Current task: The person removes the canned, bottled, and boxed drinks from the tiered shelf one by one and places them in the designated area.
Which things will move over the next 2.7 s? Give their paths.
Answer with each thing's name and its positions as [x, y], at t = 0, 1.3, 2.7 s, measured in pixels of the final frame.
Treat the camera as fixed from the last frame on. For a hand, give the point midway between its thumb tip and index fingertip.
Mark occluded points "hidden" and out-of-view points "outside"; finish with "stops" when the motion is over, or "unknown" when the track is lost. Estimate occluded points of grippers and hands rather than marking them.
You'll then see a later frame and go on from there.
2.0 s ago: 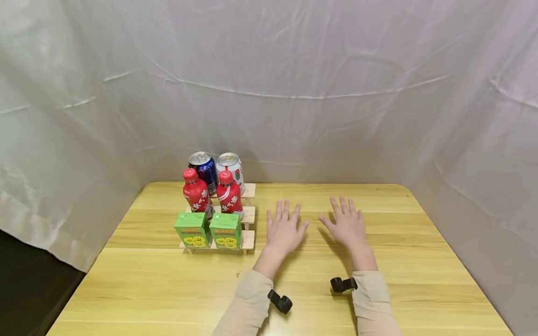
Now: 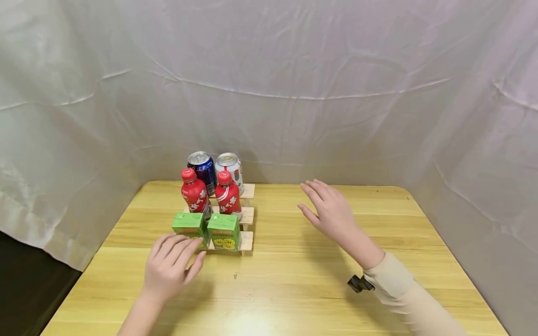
left hand: [203, 245] [187, 251] unknown
right hand: [302, 196] [254, 163] [231, 164]

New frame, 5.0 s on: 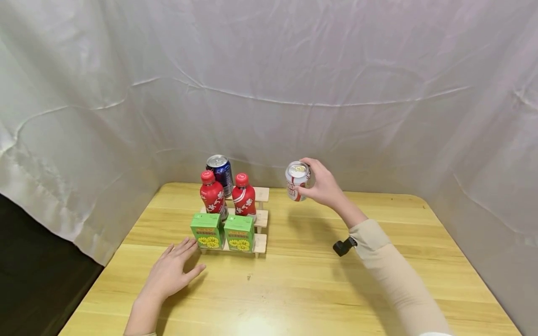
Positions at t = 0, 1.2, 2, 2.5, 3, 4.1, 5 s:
silver Diet Coke can: [297, 181] [351, 203] [360, 210] stops
right hand: [299, 175] [354, 198] [365, 202] [367, 200] [357, 191] [289, 177] [257, 162]

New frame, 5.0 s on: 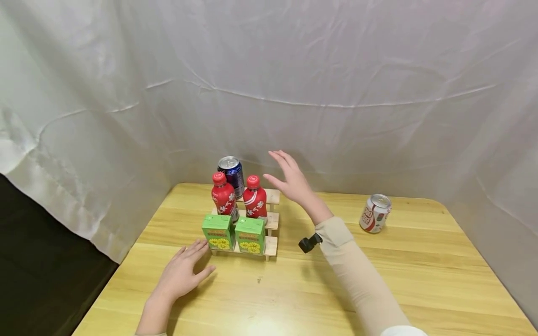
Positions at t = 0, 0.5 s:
right hand: [268, 163] [251, 160]

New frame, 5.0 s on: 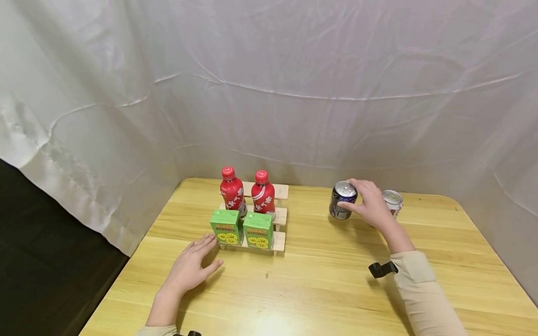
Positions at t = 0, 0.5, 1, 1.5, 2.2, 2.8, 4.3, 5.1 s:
red bottle with red cap: [263, 194] [263, 194] [263, 194] [263, 194] [263, 194] [263, 194] [263, 195] [281, 197]
right hand: [345, 192] [346, 198] [348, 196] [348, 194] [337, 185] [310, 187] [261, 192] [280, 194]

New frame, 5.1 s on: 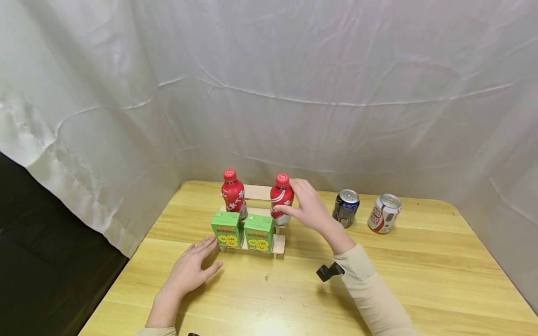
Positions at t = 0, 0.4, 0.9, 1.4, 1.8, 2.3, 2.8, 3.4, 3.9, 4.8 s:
red bottle with red cap: [282, 200] [303, 202] [331, 208] [363, 214] [384, 220] [394, 229] [394, 234] stops
right hand: [280, 196] [302, 200] [332, 208] [364, 214] [384, 220] [395, 227] [394, 232] [394, 232] [395, 228] [412, 220]

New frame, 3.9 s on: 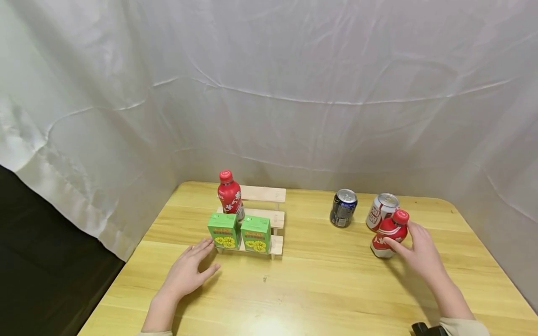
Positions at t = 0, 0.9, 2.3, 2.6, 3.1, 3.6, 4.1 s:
right hand: [393, 227] [410, 219] [296, 213] [276, 208] [253, 198] [237, 192] [230, 191]

